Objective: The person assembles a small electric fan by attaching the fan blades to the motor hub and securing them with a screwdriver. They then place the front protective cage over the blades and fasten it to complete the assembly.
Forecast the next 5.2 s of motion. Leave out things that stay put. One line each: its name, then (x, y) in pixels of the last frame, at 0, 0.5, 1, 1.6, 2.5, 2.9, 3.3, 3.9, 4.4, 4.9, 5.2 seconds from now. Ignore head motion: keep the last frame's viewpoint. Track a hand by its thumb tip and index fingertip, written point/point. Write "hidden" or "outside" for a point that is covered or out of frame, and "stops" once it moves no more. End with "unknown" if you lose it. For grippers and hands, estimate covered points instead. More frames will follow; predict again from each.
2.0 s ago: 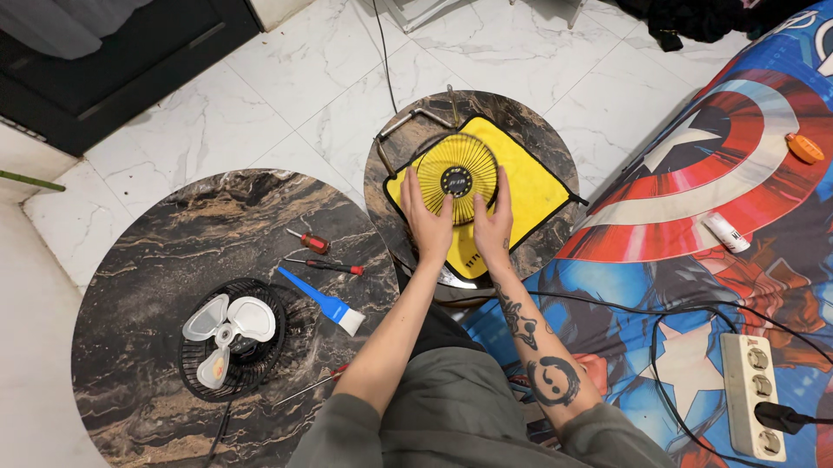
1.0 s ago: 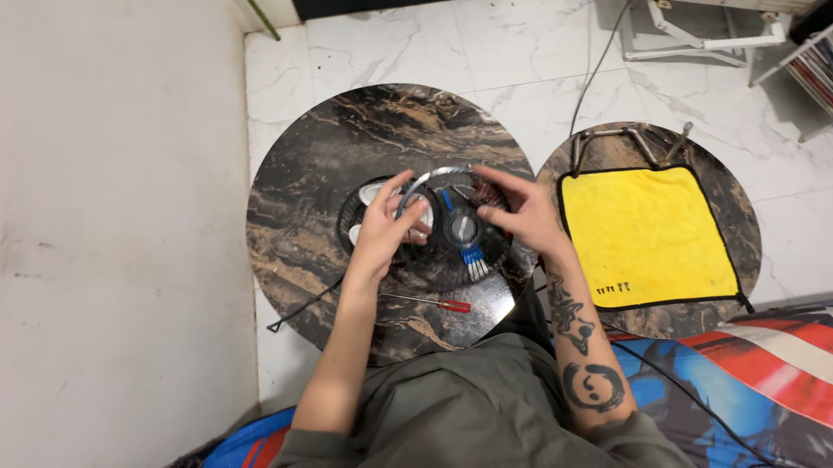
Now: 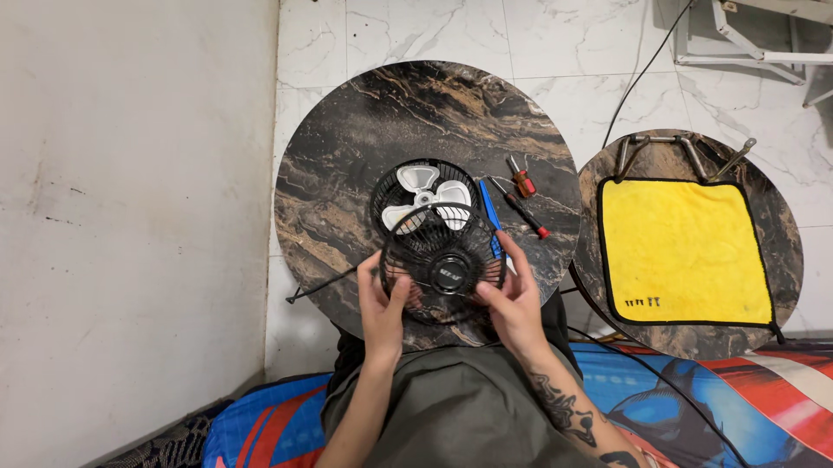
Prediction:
black wire front fan cage: (444, 263) (525, 254) (554, 254) (557, 249) (550, 243) (554, 240) (552, 232) (538, 244) (536, 246) (529, 247) (529, 249)
fan body with silver blades and rear cage: (424, 205) (432, 207) (434, 218) (439, 231) (397, 146) (413, 152) (409, 153) (383, 189) (374, 179) (370, 173) (392, 201)
left hand: (401, 273)/(390, 255) (391, 179)/(388, 166) (390, 211)/(387, 197) (401, 207)/(413, 209) (365, 178)/(378, 172) (378, 180)/(397, 165) (359, 174)/(392, 160) (335, 189)/(350, 177) (332, 195)/(357, 176) (324, 187)/(363, 179) (349, 176)/(368, 175)
right hand: (481, 288)/(502, 235) (561, 273)/(547, 249) (581, 273)/(559, 261) (581, 268)/(565, 261) (573, 261)/(552, 245) (571, 260)/(548, 246) (571, 252)/(536, 229) (559, 258)/(536, 251) (559, 262)/(537, 254) (553, 261)/(537, 257) (557, 261)/(529, 252)

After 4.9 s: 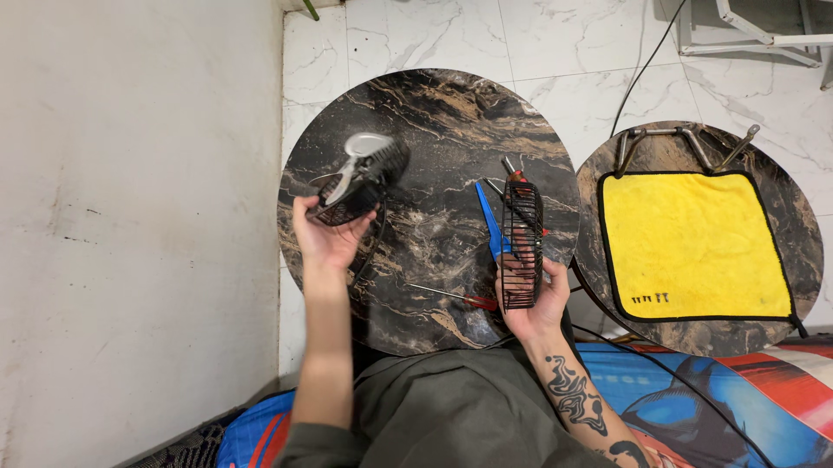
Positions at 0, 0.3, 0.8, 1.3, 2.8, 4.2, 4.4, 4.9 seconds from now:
black wire front fan cage: (521, 244) (521, 246) (515, 246) (508, 250) (510, 249) (500, 235) (471, 224) (435, 213)
fan body with silver blades and rear cage: (359, 178) (384, 205) (390, 250) (436, 236) (405, 205) stops
left hand: (315, 195)/(354, 185) (340, 182)/(360, 181) (387, 198)/(382, 209) (401, 198)/(409, 169) (362, 221)/(347, 195) (362, 187)/(373, 173) (364, 182)/(376, 167) (359, 173)/(377, 171)
right hand: (545, 258)/(528, 254) (549, 257)/(521, 249) (543, 256)/(518, 254) (539, 261)/(515, 252) (536, 260)/(515, 250) (536, 240)/(515, 227) (506, 226)/(503, 199) (462, 218)/(481, 174)

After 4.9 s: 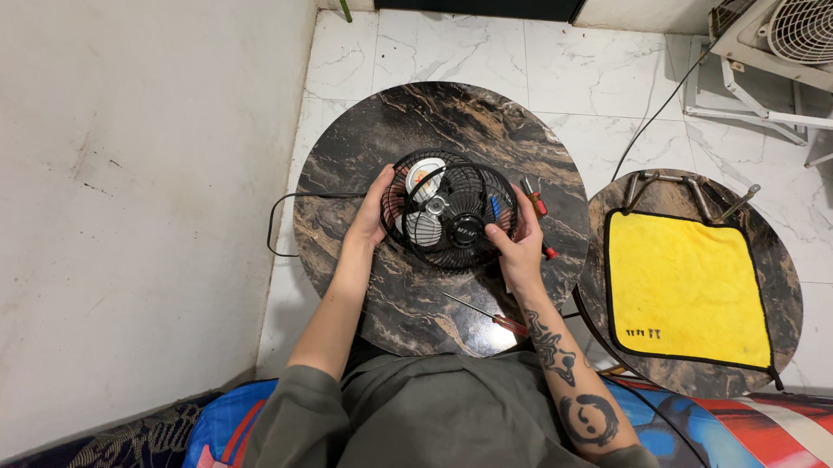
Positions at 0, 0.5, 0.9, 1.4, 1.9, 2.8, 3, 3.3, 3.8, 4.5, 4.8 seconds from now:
black wire front fan cage: (461, 217) (448, 218) (442, 210) (442, 211) (443, 213) (431, 233) (433, 234) (437, 234) (442, 244) stops
fan body with silver blades and rear cage: (431, 202) (435, 207) (436, 208) (438, 207) (440, 209) (429, 227) (431, 227) (436, 229) (440, 238) stops
left hand: (392, 168)/(408, 169) (389, 173)/(407, 182) (389, 176)/(406, 183) (391, 176)/(410, 183) (396, 177)/(413, 181) (392, 202)/(400, 182) (407, 213)/(400, 184) (425, 228)/(405, 189) (427, 235)/(408, 200) (424, 236)/(403, 205) (427, 238)/(404, 206)
right hand: (487, 226)/(509, 186) (471, 228)/(494, 182) (463, 213)/(482, 169) (463, 212)/(479, 165) (462, 214)/(476, 163) (446, 229)/(465, 187) (447, 231)/(468, 189) (451, 236)/(473, 191) (457, 242)/(476, 202) (462, 249)/(483, 202) (464, 251)/(486, 204)

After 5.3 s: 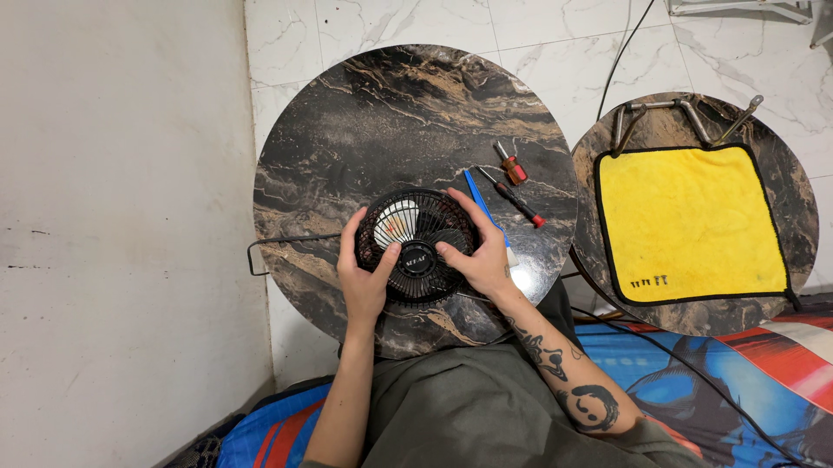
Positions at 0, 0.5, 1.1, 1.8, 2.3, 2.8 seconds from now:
black wire front fan cage: (415, 247) (420, 242) (422, 233) (427, 214) (426, 213) (437, 221)
fan body with silver blades and rear cage: (413, 241) (416, 237) (420, 228) (427, 209) (427, 207) (440, 215)
left hand: (396, 242)/(368, 210) (403, 245)/(373, 200) (405, 236)/(376, 192) (411, 216)/(380, 174) (408, 219)/(376, 179) (423, 229)/(387, 183)
right hand: (438, 246)/(451, 192) (442, 238)/(454, 188) (480, 230)/(487, 176) (686, 291)/(686, 280) (667, 298)/(676, 291) (665, 291)/(676, 288)

